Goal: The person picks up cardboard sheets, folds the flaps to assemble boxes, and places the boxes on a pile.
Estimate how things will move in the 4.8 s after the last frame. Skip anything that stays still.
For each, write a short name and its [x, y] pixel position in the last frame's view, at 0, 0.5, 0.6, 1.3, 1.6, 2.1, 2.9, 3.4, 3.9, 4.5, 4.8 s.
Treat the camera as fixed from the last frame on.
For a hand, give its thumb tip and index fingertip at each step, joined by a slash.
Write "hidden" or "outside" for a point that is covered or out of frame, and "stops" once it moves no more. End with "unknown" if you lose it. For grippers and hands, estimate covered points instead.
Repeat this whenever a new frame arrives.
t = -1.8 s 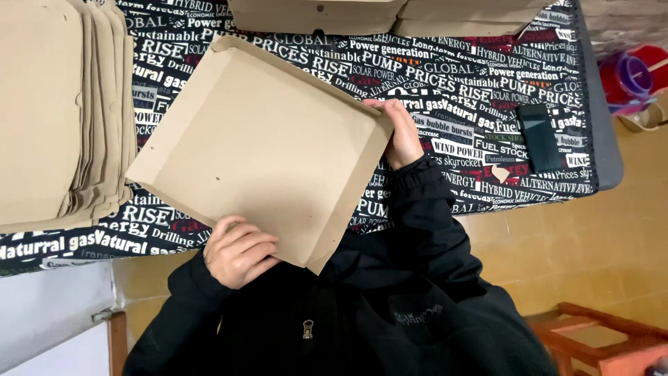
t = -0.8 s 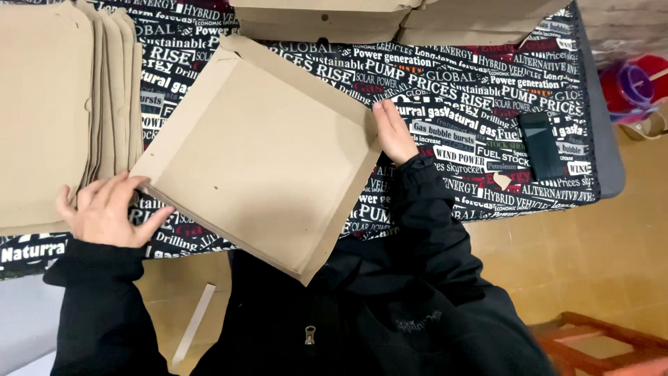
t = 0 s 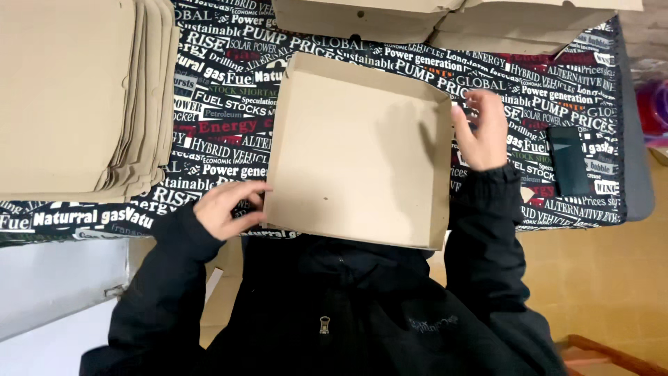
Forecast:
brown cardboard box lid: [360, 155] [353, 160] [353, 159] [344, 163] [347, 164] [353, 169] [465, 153] [468, 147] stops
brown cardboard box base: [50, 92] [50, 92] [50, 92] [50, 92] [50, 92] [50, 92] [50, 92] outside outside [39, 182] [161, 171]
left hand: [268, 217]/[272, 187] [284, 69]/[283, 67] [294, 51]/[287, 62] [279, 52]/[275, 63] [283, 63]/[276, 71] [285, 73]/[291, 69] [131, 164]/[100, 144] [113, 159]/[107, 156] [84, 150]/[88, 148] [198, 240]/[200, 239] [219, 275]/[222, 274]
right hand: [456, 106]/[466, 94] [447, 164]/[444, 152] [448, 163]/[444, 152] [440, 163]/[441, 151] [440, 162]/[442, 151] [447, 164]/[442, 152] [552, 188]/[565, 166] [568, 188]/[580, 173] [354, 228]/[351, 197] [284, 192]/[287, 150] [327, 160]/[353, 128]

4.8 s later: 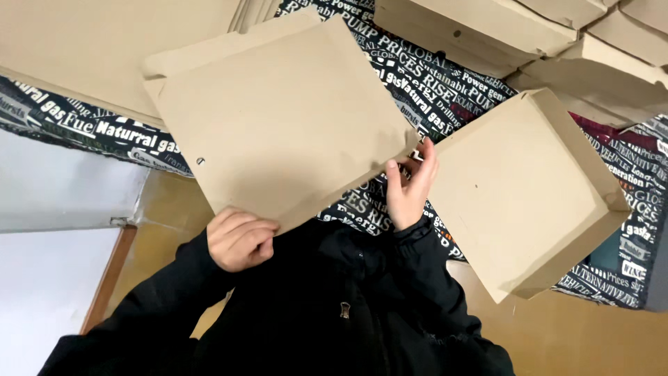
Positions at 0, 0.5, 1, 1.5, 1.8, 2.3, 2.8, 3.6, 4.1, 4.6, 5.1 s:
brown cardboard box lid: [524, 193] [524, 193] [524, 193] [524, 193] [524, 193] [524, 193] [526, 192] [600, 222] [657, 240] [468, 168] [462, 176]
brown cardboard box base: [284, 123] [297, 123] [295, 119] [303, 117] [311, 109] [304, 113] [317, 103] [346, 149] [433, 186] [442, 180] [446, 173]
left hand: [274, 237]/[272, 237] [276, 251]/[274, 247] [272, 244]/[268, 245] [294, 244]/[265, 235] [276, 236]/[257, 204] [255, 229]/[235, 191] [280, 205]/[250, 196] [260, 246]/[243, 245] [320, 235]/[318, 225] [358, 195]/[364, 164] [343, 205]/[343, 139]
right hand: [393, 163]/[428, 140] [431, 157]/[436, 144] [426, 153]/[419, 136] [419, 156]/[412, 154] [413, 163]/[418, 152] [542, 282]/[551, 269] [544, 279]/[542, 271] [608, 305]/[614, 287] [538, 293]/[608, 294] [451, 258]/[467, 237] [455, 254]/[447, 234]

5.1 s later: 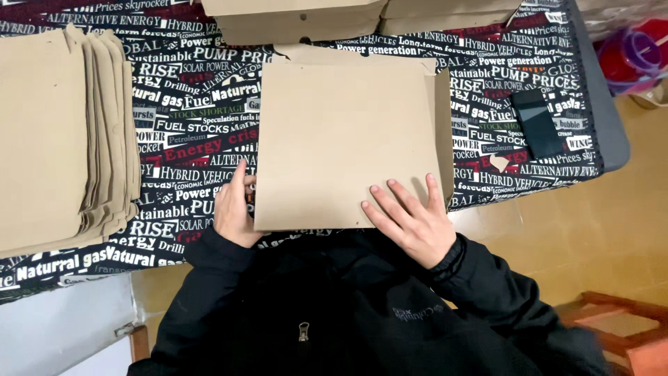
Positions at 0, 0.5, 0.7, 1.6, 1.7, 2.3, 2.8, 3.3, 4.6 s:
brown cardboard box lid: [351, 144] [358, 144] [362, 150] [364, 136] [360, 138] [354, 135] [354, 134] [358, 136] [362, 150]
left hand: [278, 219]/[243, 161] [310, 223]/[322, 186] [312, 219]/[317, 189] [306, 207]/[283, 162] [304, 209]/[279, 162] [299, 218]/[267, 157] [274, 177]/[249, 147] [290, 174]/[269, 148] [283, 65]/[284, 49]
right hand: [380, 217]/[364, 203] [395, 237]/[419, 180] [480, 196]/[489, 176] [446, 193]/[459, 173] [443, 198]/[455, 170] [428, 192]/[443, 167] [399, 227]/[438, 170] [401, 228]/[436, 169] [418, 230]/[433, 188]

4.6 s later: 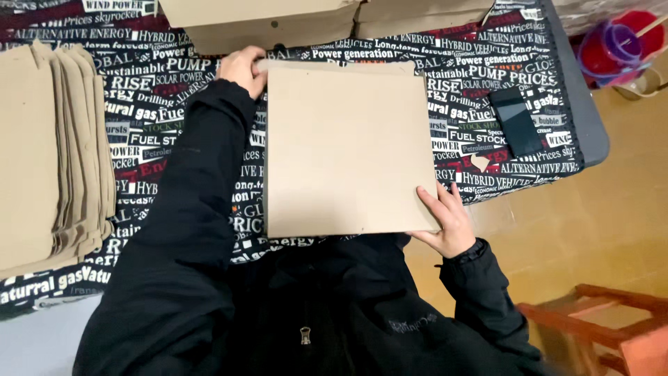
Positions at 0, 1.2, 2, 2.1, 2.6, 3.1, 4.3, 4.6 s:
brown cardboard box lid: [350, 153] [353, 160] [353, 166] [352, 167] [353, 166] [353, 160] [495, 8] outside
brown cardboard box base: [348, 149] [347, 154] [348, 160] [348, 161] [349, 162] [350, 161] [487, 21] outside
left hand: [264, 72]/[264, 55] [261, 79]/[268, 82] [251, 91]/[257, 91] [252, 92]/[257, 92] [258, 86]/[261, 77] [282, 106]/[268, 96] [345, 81]/outside outside
right hand: [408, 231]/[421, 188] [418, 232]/[427, 189] [419, 235]/[427, 191] [420, 236]/[428, 191] [419, 234]/[427, 190] [431, 216]/[467, 196] [621, 39]/[588, 8] outside

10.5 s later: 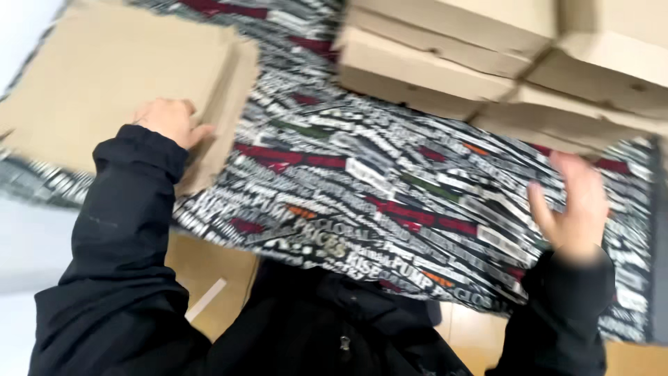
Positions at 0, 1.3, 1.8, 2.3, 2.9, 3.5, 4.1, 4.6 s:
flat brown cardboard sheet: [115, 89] [237, 172] [402, 211] [422, 192] [425, 193] [415, 199] [456, 72] [375, 105]
left hand: [218, 127]/[192, 119] [248, 274]/[262, 268] [309, 315]/[324, 285] [346, 249]/[345, 246] [341, 235]/[339, 235] [313, 252]/[314, 251] [321, 32]/[312, 42] [252, 187]/[243, 193]
right hand: [536, 182]/[553, 155] [363, 246]/[372, 221] [409, 287]/[409, 281] [404, 267]/[405, 264] [476, 281]/[488, 266] [506, 275]/[506, 256] [620, 124]/[647, 85] [500, 254]/[491, 233]

